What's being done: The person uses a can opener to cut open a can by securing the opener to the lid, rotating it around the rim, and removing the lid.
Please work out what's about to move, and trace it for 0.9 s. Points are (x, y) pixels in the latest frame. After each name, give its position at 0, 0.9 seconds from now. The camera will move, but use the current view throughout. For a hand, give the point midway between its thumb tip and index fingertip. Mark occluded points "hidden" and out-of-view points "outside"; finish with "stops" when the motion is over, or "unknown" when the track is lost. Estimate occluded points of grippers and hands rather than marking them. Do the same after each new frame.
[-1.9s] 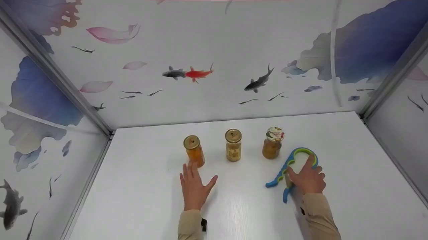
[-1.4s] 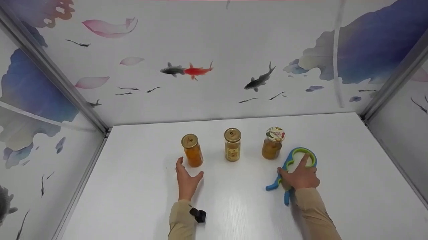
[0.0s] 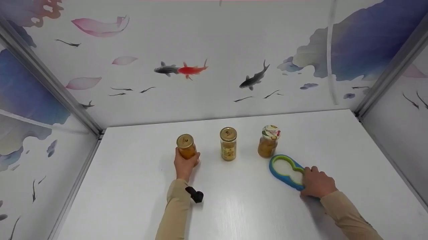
glass jar of orange preserve: (187, 149) (193, 161)
gold metal lid: (185, 141) (191, 151)
left hand: (196, 149) (202, 160)
right hand: (306, 184) (307, 172)

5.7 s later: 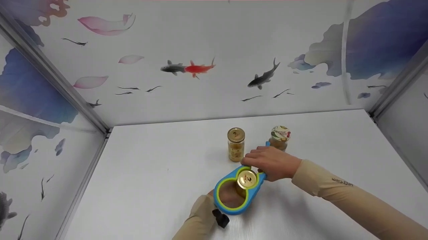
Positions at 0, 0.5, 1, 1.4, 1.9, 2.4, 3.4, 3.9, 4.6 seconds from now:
blue and green jar opener: (245, 183) (244, 178) (257, 167) (274, 164) (288, 165) (289, 169) (290, 174) stops
glass jar of orange preserve: hidden hidden hidden (220, 177) (214, 173) (210, 165) (202, 150) stops
gold metal lid: (247, 179) (247, 174) (260, 165) (276, 163) (291, 165) (292, 170) (293, 174) (292, 176) (292, 178)
right hand: (255, 172) (253, 167) (266, 165) (285, 163) (301, 167) (302, 172) (303, 177) (303, 179) (303, 181)

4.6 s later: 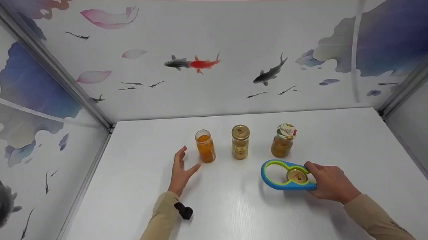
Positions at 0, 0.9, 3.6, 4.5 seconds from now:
blue and green jar opener: (294, 176) (283, 179) (274, 180) (284, 178)
gold metal lid: (297, 177) (286, 179) hidden (244, 180)
left hand: (197, 155) (231, 173) unknown
right hand: (308, 180) (295, 181) (283, 180) (293, 180)

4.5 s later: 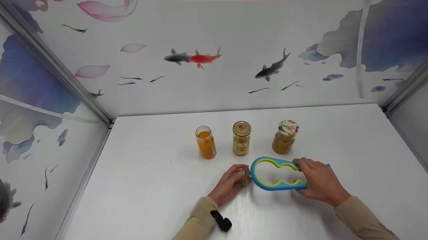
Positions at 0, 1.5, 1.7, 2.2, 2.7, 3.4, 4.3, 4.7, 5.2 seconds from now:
blue and green jar opener: (285, 175) (289, 177) (290, 177) (291, 177) (290, 179) (293, 177) (297, 174) stops
gold metal lid: (245, 177) (209, 167) (208, 168) (205, 170) stops
left hand: (249, 169) (218, 167) (217, 167) (214, 170) (214, 170) (232, 159) (243, 140) (246, 138) (248, 138)
right hand: (295, 177) (300, 178) (300, 178) (302, 180) (301, 182) (304, 180) (307, 178) stops

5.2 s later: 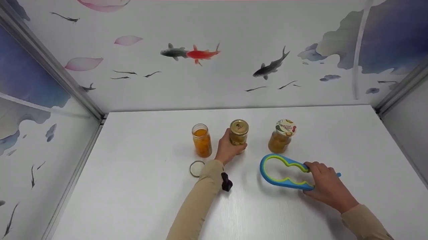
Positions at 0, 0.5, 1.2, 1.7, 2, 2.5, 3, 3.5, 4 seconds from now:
blue and green jar opener: (294, 173) (297, 172) (302, 165) (305, 155) (294, 153) (271, 158) (262, 161) (262, 162) (263, 165)
glass jar of pale yellow preserve: (238, 136) (239, 142) (244, 148) (250, 155) (254, 160) (258, 164) (260, 168) (260, 169) (261, 172)
gold metal lid: (239, 127) (240, 133) (246, 140) (253, 148) (258, 153) (262, 157) (264, 160) (264, 161) (266, 165)
left hand: (244, 137) (246, 142) (252, 147) (260, 154) (265, 160) (268, 163) (270, 166) (271, 166) (271, 171)
right hand: (304, 179) (309, 177) (316, 170) (318, 160) (307, 158) (285, 159) (276, 162) (277, 162) (282, 165)

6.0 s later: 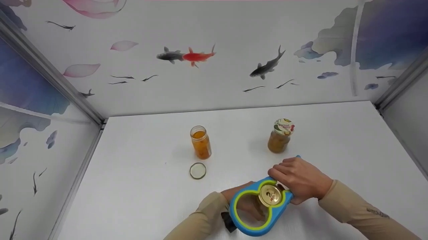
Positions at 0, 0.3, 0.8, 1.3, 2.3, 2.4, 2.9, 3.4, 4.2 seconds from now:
blue and green jar opener: (268, 198) (269, 204) (269, 202) (282, 183) (288, 188) (287, 189) (282, 192) (289, 181) (303, 179)
glass jar of pale yellow preserve: hidden hidden hidden (259, 193) (244, 160) (242, 157) (235, 148) (235, 145) (236, 141)
gold metal lid: (271, 195) (271, 201) (271, 199) (285, 180) (290, 186) (290, 186) (285, 190) (292, 181) (307, 178)
right hand: (278, 186) (277, 189) (278, 186) (289, 174) (296, 181) (296, 182) (295, 187) (304, 183) (319, 183)

